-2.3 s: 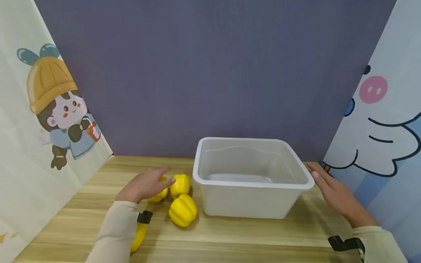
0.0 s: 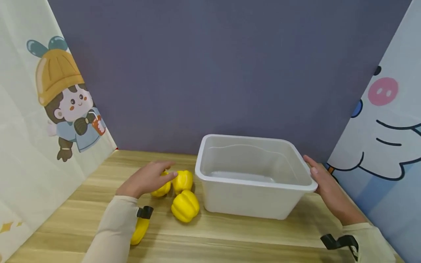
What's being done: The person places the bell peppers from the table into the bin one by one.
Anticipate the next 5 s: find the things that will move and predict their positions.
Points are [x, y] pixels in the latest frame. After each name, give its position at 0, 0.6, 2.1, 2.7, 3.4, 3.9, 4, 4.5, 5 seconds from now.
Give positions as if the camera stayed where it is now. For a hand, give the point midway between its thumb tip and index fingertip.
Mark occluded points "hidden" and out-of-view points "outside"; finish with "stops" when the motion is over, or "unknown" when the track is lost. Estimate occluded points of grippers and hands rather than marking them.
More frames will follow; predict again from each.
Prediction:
yellow bell pepper: [139, 230] [139, 230] [139, 230] [139, 230] [139, 230] [144, 229] [144, 229] [144, 229] [147, 224]
left hand: [177, 170] [178, 172] [149, 193] [147, 201] [149, 209] [152, 211] [152, 211] [151, 213] [155, 211]

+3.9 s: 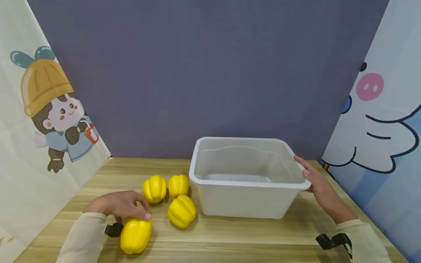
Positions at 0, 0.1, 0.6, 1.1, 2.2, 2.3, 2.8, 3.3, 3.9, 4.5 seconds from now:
yellow bell pepper: [136, 236] [136, 236] [136, 236] [138, 231] [143, 216] [144, 215] [145, 214] [148, 213] stops
left hand: [147, 217] [148, 217] [146, 219] [150, 217] [148, 206] [147, 207] [146, 209] [148, 208] [148, 206] [149, 210]

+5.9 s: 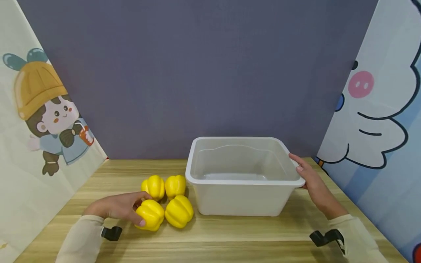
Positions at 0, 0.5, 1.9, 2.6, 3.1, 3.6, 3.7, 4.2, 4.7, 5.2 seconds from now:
yellow bell pepper: [150, 216] [149, 215] [152, 199] [151, 191] [152, 185] [153, 182] [153, 182] [154, 180] [158, 177] [163, 172]
left hand: [150, 214] [149, 214] [150, 200] [149, 191] [150, 186] [151, 183] [152, 182] [152, 181] [157, 179] [160, 174]

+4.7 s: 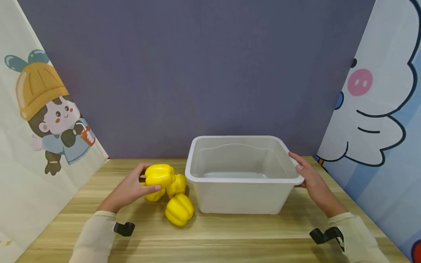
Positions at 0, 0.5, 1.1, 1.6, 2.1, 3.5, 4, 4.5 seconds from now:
yellow bell pepper: [159, 176] [164, 170] [170, 163] [172, 159] [173, 157] [179, 150] [184, 147] [189, 144]
left hand: [158, 177] [161, 172] [167, 163] [169, 160] [169, 157] [176, 151] [181, 147] [186, 145]

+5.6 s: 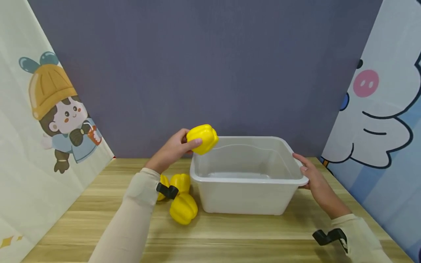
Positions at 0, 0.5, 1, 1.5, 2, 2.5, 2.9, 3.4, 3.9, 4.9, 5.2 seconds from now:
yellow bell pepper: [202, 139] [207, 139] [211, 137] [215, 137] [220, 136] [226, 135] [229, 136] [233, 139] [233, 144] [238, 147] [243, 148]
left hand: [200, 140] [204, 139] [209, 137] [214, 137] [219, 135] [225, 134] [228, 136] [232, 139] [233, 144] [239, 147] [245, 149]

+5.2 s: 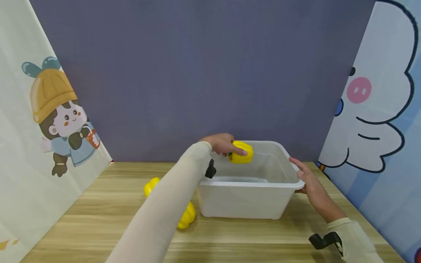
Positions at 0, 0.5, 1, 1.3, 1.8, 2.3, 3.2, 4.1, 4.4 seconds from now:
yellow bell pepper: [241, 152] [245, 155] [250, 161] [251, 161] [252, 162] [257, 163] [255, 164] [238, 179] [233, 184]
left hand: [242, 152] [246, 156] [252, 161] [253, 162] [253, 163] [257, 163] [255, 162] [250, 154] [250, 154]

